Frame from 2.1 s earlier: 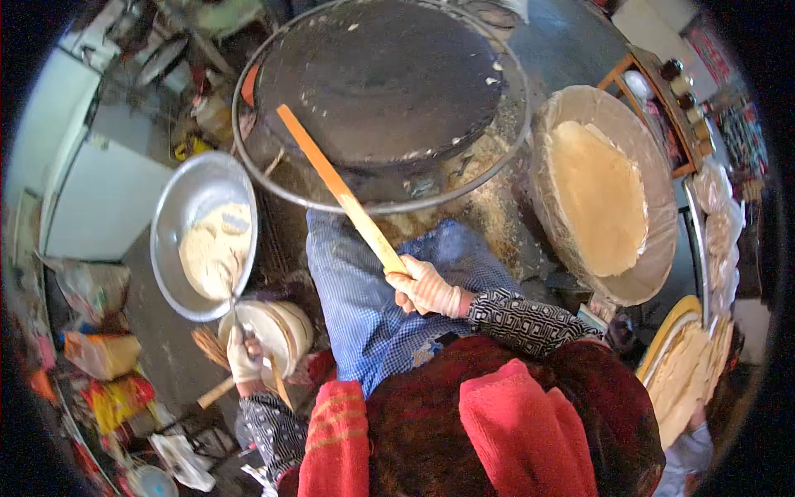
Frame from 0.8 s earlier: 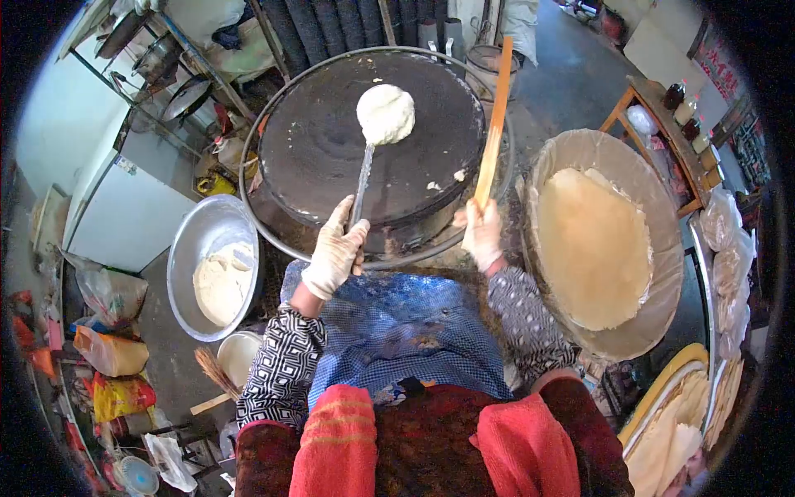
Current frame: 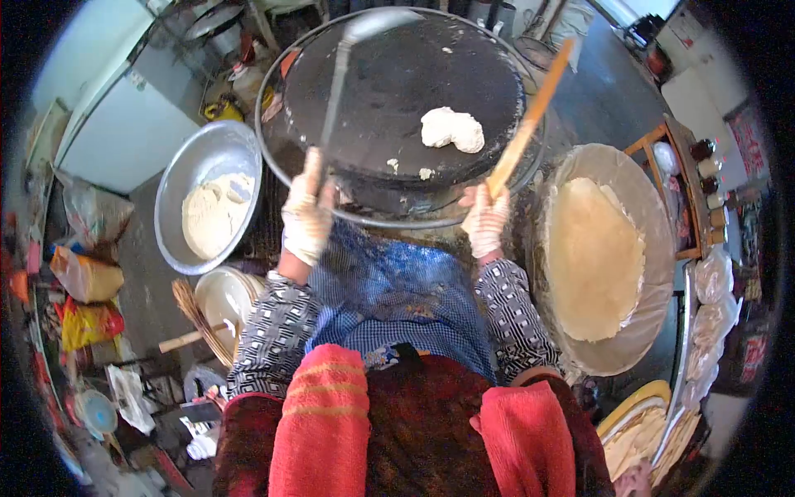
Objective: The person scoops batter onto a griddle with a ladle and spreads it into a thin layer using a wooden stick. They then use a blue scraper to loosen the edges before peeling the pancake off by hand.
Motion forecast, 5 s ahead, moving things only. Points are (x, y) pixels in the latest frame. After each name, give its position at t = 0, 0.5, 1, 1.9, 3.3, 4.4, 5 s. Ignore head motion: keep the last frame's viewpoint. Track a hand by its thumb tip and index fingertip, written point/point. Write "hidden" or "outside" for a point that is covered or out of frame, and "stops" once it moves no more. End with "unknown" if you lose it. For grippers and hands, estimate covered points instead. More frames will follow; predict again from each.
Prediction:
long flat wooden spreading stick: (528, 124) (401, 168) (448, 133) (437, 115) (447, 115) (442, 128) (447, 131)
metal ladle with blue handle: (335, 97) (219, 253) stops
round rotating griddle with metal ring: (400, 99) (400, 99) (420, 120) (411, 112) (403, 90) (403, 93) (409, 101)
lump of thick white batter dough: (452, 129) (452, 129) (454, 123) (458, 118) (464, 114) (455, 113) (463, 110)
left hand: (330, 183)/(317, 151) (228, 271)/(224, 267) (385, 236)/(378, 218) (362, 232)/(358, 210) (369, 234)/(368, 210) (358, 231)/(351, 205) (322, 209)/(313, 187)
right hand: (483, 184)/(486, 182) (462, 226)/(472, 225) (474, 187)/(489, 190) (478, 182)/(493, 185) (484, 177)/(498, 177) (484, 189)/(499, 193) (489, 196)/(503, 195)

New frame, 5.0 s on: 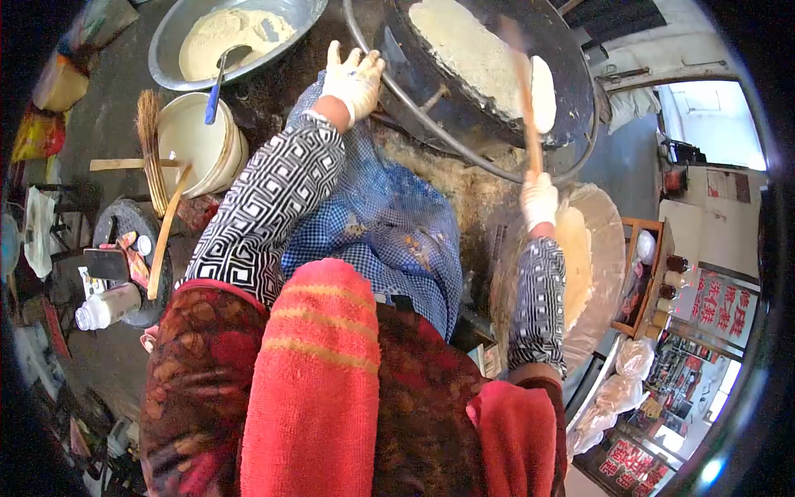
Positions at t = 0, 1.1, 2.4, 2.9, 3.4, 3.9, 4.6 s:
round rotating griddle with metal ring: (487, 56) (528, 57) (496, 54) (486, 46) (487, 54) (482, 63) (478, 61)
lump of thick white batter dough: (543, 94) (555, 107) (538, 102) (536, 102) (538, 103) stops
left hand: (375, 83)/(379, 59) (394, 113)/(403, 93) (395, 118)/(403, 102) (396, 95)/(384, 93) (401, 133)/(410, 113) (377, 100)/(381, 78) (401, 136)/(412, 115)

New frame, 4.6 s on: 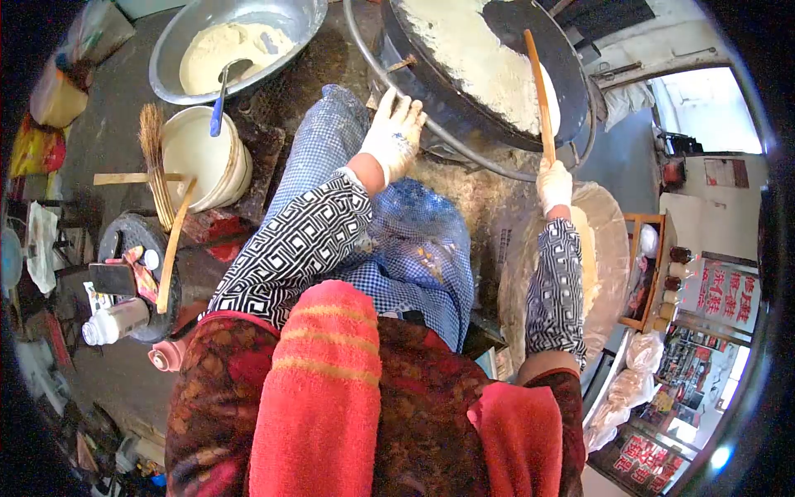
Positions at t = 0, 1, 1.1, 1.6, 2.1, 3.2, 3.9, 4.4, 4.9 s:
long flat wooden spreading stick: (543, 99) (534, 92) (539, 103) (542, 98) (545, 99) (506, 93) (559, 111) (551, 115) (529, 105)
round rotating griddle with metal ring: (484, 56) (483, 65) (484, 68) (493, 58) (512, 43) (522, 48) (535, 67) stops
lump of thick white batter dough: (549, 102) (545, 97) (548, 100) (552, 103) (553, 108) (547, 103) (565, 115) (556, 117) (549, 110)
left hand: (409, 135)/(420, 113) (424, 139)/(433, 117) (420, 137)/(428, 115) (398, 111)/(402, 90) (454, 152)/(448, 128) (422, 115)/(416, 96) (421, 147)/(431, 116) (395, 112)/(394, 87) (444, 166)/(446, 133)
right hand: (543, 159)/(548, 169) (545, 159)/(550, 171) (543, 170)/(550, 179) (547, 165)/(553, 175) (546, 163)/(551, 173) (523, 170)/(530, 176) (552, 170)/(551, 177) (545, 174)/(546, 182) (533, 173)/(536, 179)

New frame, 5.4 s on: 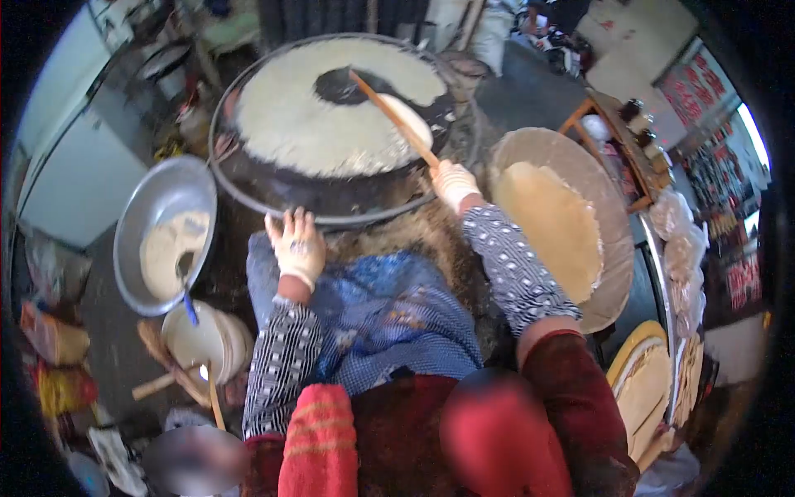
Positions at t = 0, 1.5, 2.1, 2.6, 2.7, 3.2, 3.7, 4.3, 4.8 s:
long flat wooden spreading stick: (396, 119) (391, 131) (363, 179) (380, 174) (374, 157) (375, 128) (367, 119) (374, 123) (384, 123)
round rotating griddle with metal ring: (343, 109) (328, 130) (325, 131) (334, 128) (332, 123) (321, 112) (317, 111) (297, 122) (297, 122)
lump of thick white batter dough: (406, 119) (395, 125) (366, 140) (345, 135) (345, 128) (358, 110) (356, 101) (353, 99) (359, 98)
left hand: (316, 233)/(306, 214) (281, 222)/(267, 206) (317, 239)/(315, 217) (350, 241)/(340, 217) (343, 241)/(330, 215) (298, 233)/(289, 210) (259, 217)/(246, 200) (267, 372)/(260, 332) (234, 417)/(238, 380)
right hand: (431, 170)/(443, 172) (437, 178)/(449, 181) (437, 236)/(450, 228) (447, 226)/(460, 216) (438, 203)/(451, 197) (435, 170)/(447, 172) (423, 165)/(437, 166) (434, 172)/(447, 171) (434, 171)/(446, 169)

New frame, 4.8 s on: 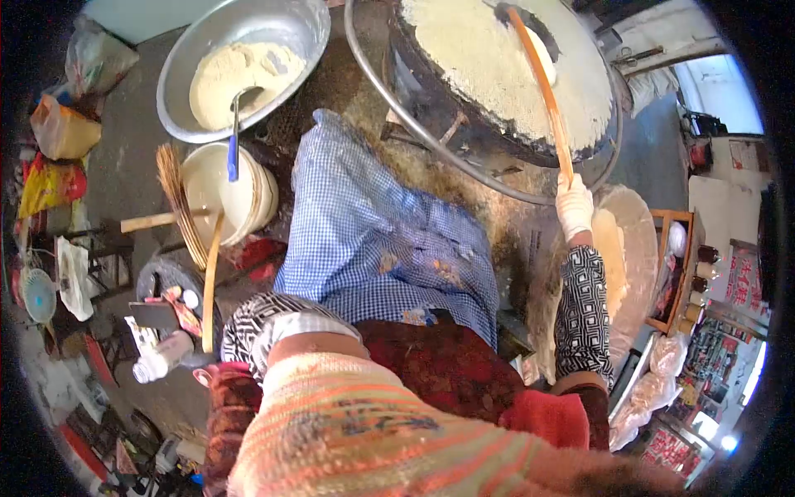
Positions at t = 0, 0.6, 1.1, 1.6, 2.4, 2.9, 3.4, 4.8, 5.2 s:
long flat wooden spreading stick: (548, 97) (554, 107) (561, 93) (517, 98) (575, 105) (578, 116) (562, 104) (580, 127) (557, 103)
round rotating griddle with metal ring: (507, 60) (507, 60) (517, 50) (519, 48) (547, 61) (537, 63) (547, 67) stops
lump of thick white batter dough: (542, 57) (548, 62) (549, 55) (550, 51) (574, 61) (572, 65) (573, 70) (593, 58) (565, 34)
left hand: (309, 413)/(331, 370) (400, 476)/(461, 442) (488, 201)/(499, 174) (449, 170)/(452, 155) (467, 185)/(468, 167) (403, 121)/(406, 101) (486, 197)/(489, 178) (455, 176)/(449, 166) (490, 283)/(497, 261)
right hand: (560, 175)/(569, 180) (566, 166)/(574, 172) (579, 169)/(586, 173) (557, 182)/(565, 185) (582, 171)/(584, 178) (592, 189)/(593, 197) (580, 183)/(580, 189) (576, 174)/(569, 163) (555, 151)/(550, 140)

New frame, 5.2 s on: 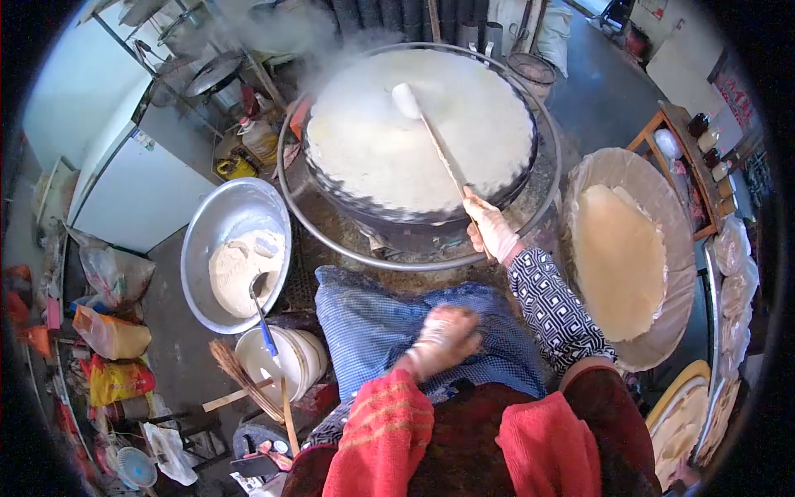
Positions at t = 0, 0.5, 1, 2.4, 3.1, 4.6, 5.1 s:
long flat wooden spreading stick: (445, 159) (414, 182) (474, 228) (450, 176) (434, 163) (430, 182) (496, 150)
metal ladle with blue handle: (262, 317) (261, 311) (248, 309) (267, 305) stops
lump of thick white batter dough: (406, 101) (385, 125) (422, 143) (267, 273) hidden hidden hidden
left hand: (476, 342)/(475, 320) (271, 327)/(262, 326) (282, 333)/(261, 328) (260, 322)/(268, 320) (340, 247)/(331, 226) (443, 267)/(425, 262) (406, 268)/(389, 259)
right hand: (467, 201)/(464, 191) (431, 235)/(429, 225) (475, 289)/(476, 273) (475, 227)/(476, 211) (470, 218)/(469, 205) (467, 241)/(462, 231) (507, 197)/(511, 185)

